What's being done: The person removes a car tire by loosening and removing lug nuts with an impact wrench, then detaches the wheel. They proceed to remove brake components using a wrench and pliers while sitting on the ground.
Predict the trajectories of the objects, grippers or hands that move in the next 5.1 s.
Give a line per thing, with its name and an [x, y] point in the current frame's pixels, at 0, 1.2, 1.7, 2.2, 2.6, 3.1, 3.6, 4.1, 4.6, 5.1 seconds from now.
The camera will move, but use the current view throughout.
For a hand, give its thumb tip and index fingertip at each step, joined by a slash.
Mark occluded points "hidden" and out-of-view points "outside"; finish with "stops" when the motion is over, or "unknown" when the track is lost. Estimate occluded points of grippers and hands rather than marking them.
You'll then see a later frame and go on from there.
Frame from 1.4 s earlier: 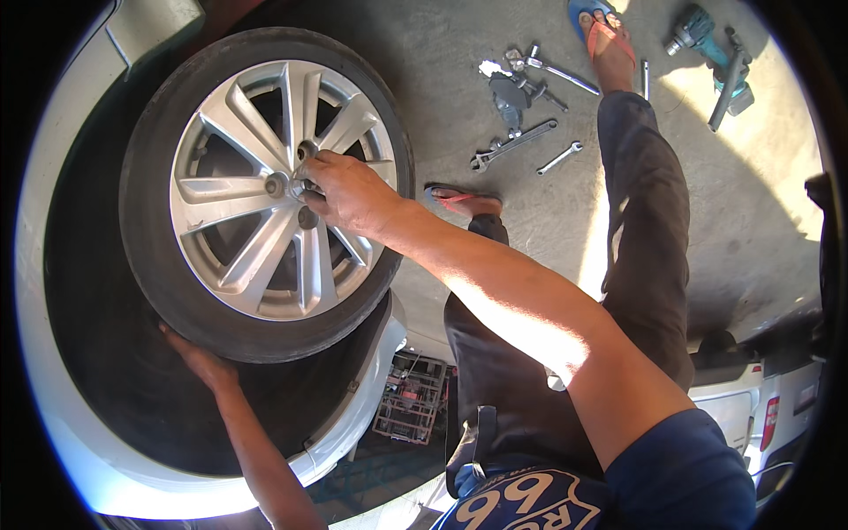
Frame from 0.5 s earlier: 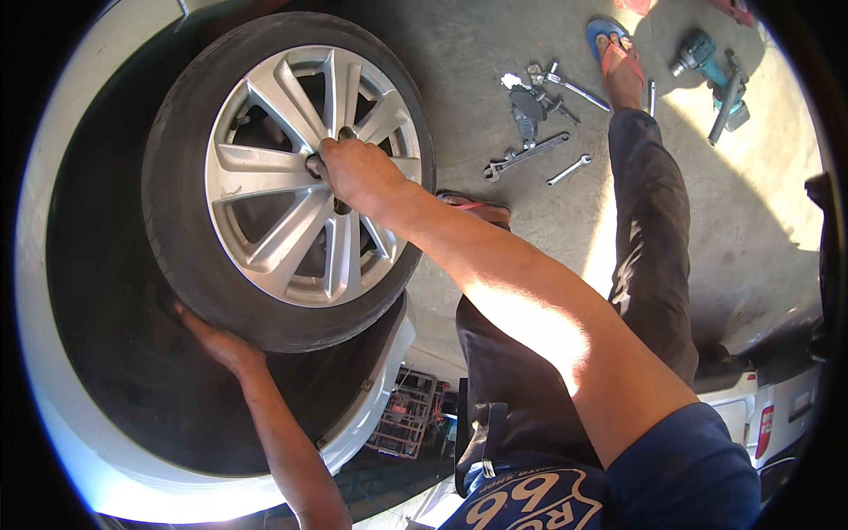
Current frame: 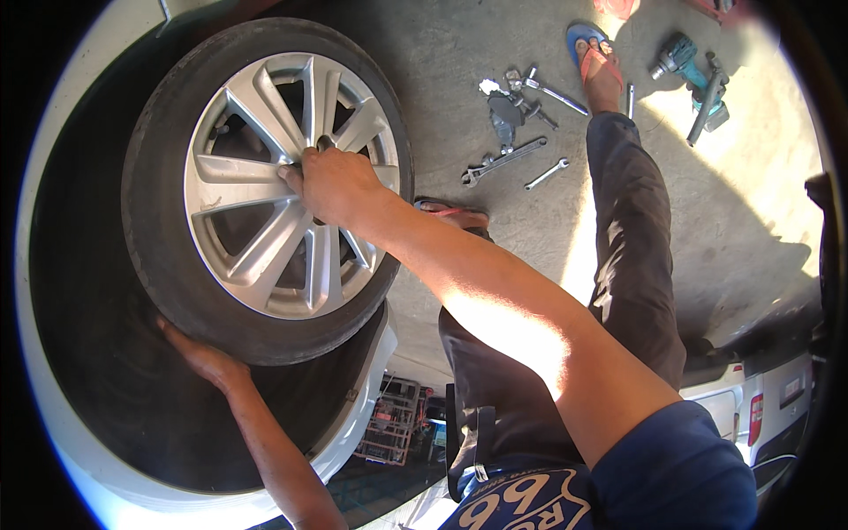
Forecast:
car wheel with silver alloy rim: [314, 180] [312, 220] [304, 217] [321, 178] [312, 176] [306, 174] [324, 162] [328, 163] stops
chrome lug nut: [292, 175] [316, 148] stops
chrome lug nut: hidden hidden hidden [467, 208] [424, 203] [300, 178] stops
left hand: [161, 323]/[168, 306] [176, 391]/[168, 382] [243, 400]/[220, 389] [153, 229]/[137, 233] [115, 162]/[108, 164] [124, 242]/[144, 232] [126, 238]/[144, 228] [125, 236]/[148, 223] [132, 237]/[148, 228] [133, 235]/[151, 226]
right hand: [298, 172]/[318, 176] [484, 167]/[475, 164] [490, 171]/[494, 165] [460, 205]/[478, 191] [420, 209]/[421, 192] [312, 184]/[318, 170] [312, 192]/[315, 167] [308, 184]/[323, 169] [299, 184]/[322, 172] [295, 178]/[322, 182]

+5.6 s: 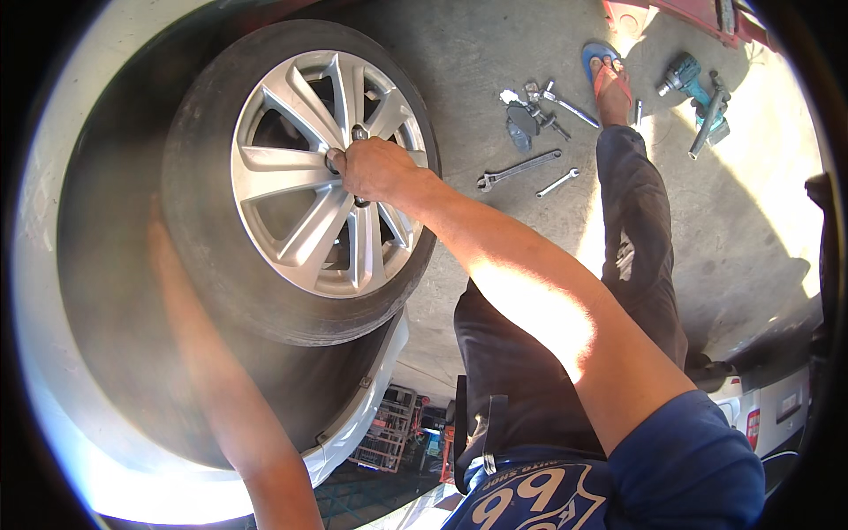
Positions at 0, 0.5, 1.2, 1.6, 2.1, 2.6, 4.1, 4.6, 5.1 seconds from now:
car wheel with silver alloy rim: [354, 166] [351, 166] [355, 167] [351, 174] [336, 173] [346, 176] [353, 176] [354, 176] [347, 182]
chrome lug nut: [362, 200] [362, 200] [362, 200] [362, 200] [362, 200] [362, 200] [362, 200] [362, 200] [325, 157]
chrome lug nut: [334, 160] [333, 162] [361, 152] stops
chrome lug nut: hidden hidden hidden [462, 155] [457, 163] [412, 187] [340, 204] stops
left hand: [155, 197]/[173, 196] [152, 198]/[174, 193] [207, 287]/[182, 286] [227, 291]/[188, 299] [193, 65]/[161, 69] [201, 272]/[167, 283] [197, 257]/[166, 263] stops
right hand: [338, 160]/[359, 178] [331, 163]/[352, 168] [403, 154]/[411, 152] [461, 156]/[475, 164] [450, 171]/[456, 161] [408, 183]/[417, 172] [337, 207]/[352, 202] [339, 206]/[355, 203] [330, 162]/[344, 146]

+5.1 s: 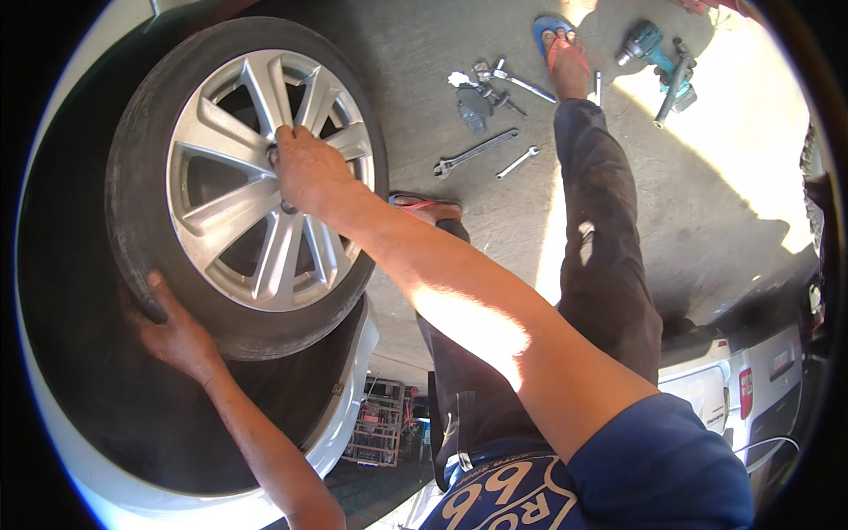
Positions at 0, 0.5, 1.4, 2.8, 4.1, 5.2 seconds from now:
car wheel with silver alloy rim: [294, 176] [294, 172] [275, 204] [292, 171] [226, 251] [229, 248]
teal cordless impact wrench: [655, 54] [655, 54] [655, 54] [643, 38] [404, 199] [405, 200]
hammer with dark handle: [673, 87] [673, 87] [673, 70] hidden hidden hidden
left hand: [153, 271]/[126, 280] [153, 269]/[126, 280] [140, 311]/[116, 324] [165, 269]/[130, 284] [168, 255]/[124, 270] [170, 252]/[127, 265]
right hand: [278, 158]/[291, 141] [276, 157]/[293, 152] [653, 72]/[655, 79] [630, 79]/[613, 55] [378, 215]/[384, 197] [374, 221]/[382, 209]

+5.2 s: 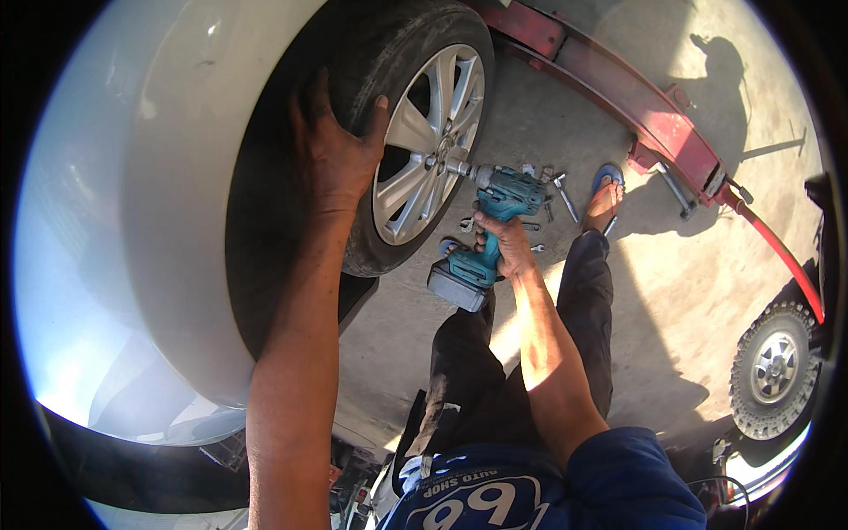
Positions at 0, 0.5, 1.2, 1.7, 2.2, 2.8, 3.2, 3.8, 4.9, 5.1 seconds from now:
teal cordless impact wrench: [498, 216] [470, 211] [471, 201] [469, 197] [469, 194] [470, 187] [478, 168] [476, 167] [498, 198] [483, 213]
chrome lug nut: [433, 137] [433, 137] [433, 137] [433, 137] [428, 155] [433, 147] stops
left hand: [385, 105]/[320, 70] [385, 105]/[320, 71] [387, 96]/[325, 61] [403, 50]/[351, 19] [304, 171]/[263, 153] [350, 78]/[295, 65] [326, 102]/[294, 86] [272, 95]/[272, 67] [317, 68]/[285, 66] [317, 67]/[281, 69]
right hand: [475, 215]/[477, 213] [452, 212]/[452, 204] [450, 202]/[452, 202] [446, 198]/[447, 197] [444, 195]/[446, 193] [447, 188]/[448, 186] [461, 162]/[460, 165] [459, 167]/[459, 168] [477, 208]/[479, 200] [462, 221]/[462, 212]

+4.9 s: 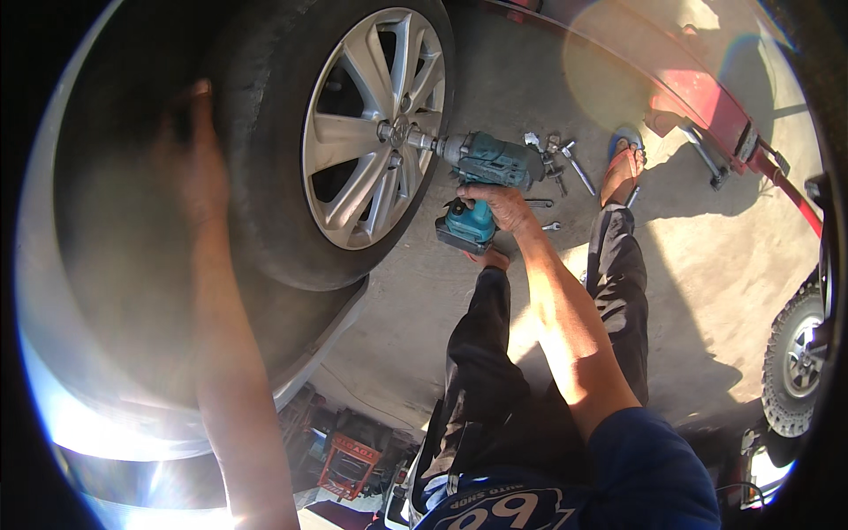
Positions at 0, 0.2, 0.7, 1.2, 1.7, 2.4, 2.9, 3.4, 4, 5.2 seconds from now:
teal cordless impact wrench: [485, 179] [470, 197] [452, 205] [444, 198] [447, 195] [476, 186] [461, 178] [452, 171] [447, 166] [460, 177]
left hand: [205, 87]/[192, 90] [206, 85]/[190, 94] [213, 73]/[202, 76] [213, 73]/[202, 77] [211, 70]/[198, 74] [216, 72]/[203, 77] [223, 73]/[210, 75] [223, 76]/[209, 60] [224, 60]/[204, 61] [205, 87]/[203, 58]
right hand: [460, 194]/[463, 183] [446, 209]/[446, 198] [431, 213]/[431, 207] [422, 207]/[424, 204] [424, 205]/[424, 202] [450, 201]/[449, 191] [439, 188]/[437, 181] [428, 184]/[429, 175] [419, 176]/[422, 174] [439, 181]/[439, 181]

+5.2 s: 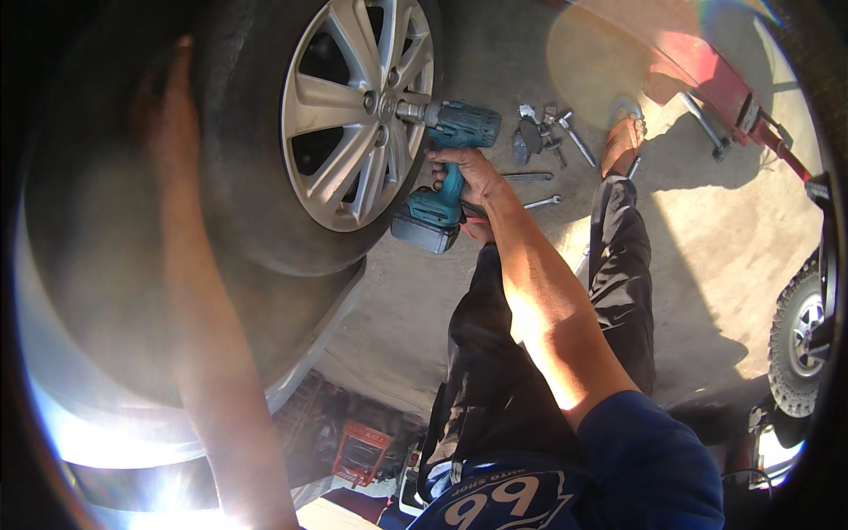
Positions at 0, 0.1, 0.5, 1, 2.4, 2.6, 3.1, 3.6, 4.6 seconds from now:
teal cordless impact wrench: [454, 150] [455, 149] [447, 150] [450, 147] [693, 469] [634, 499] [676, 490] [723, 492] hidden
left hand: [181, 77]/[177, 48] [177, 80]/[177, 45] [177, 72]/[169, 52] [161, 83]/[158, 66] [399, 231]/[357, 190] [585, 454]/[598, 409] [656, 493]/[669, 468] [729, 496]/[739, 480] unknown
right hand: [432, 155]/[433, 156] [431, 155]/[432, 156] [424, 154]/[426, 157] [428, 160]/[427, 156] [665, 476]/[683, 454] [614, 499]/[624, 491] [654, 504]/[676, 492] [714, 489]/[731, 477] unknown

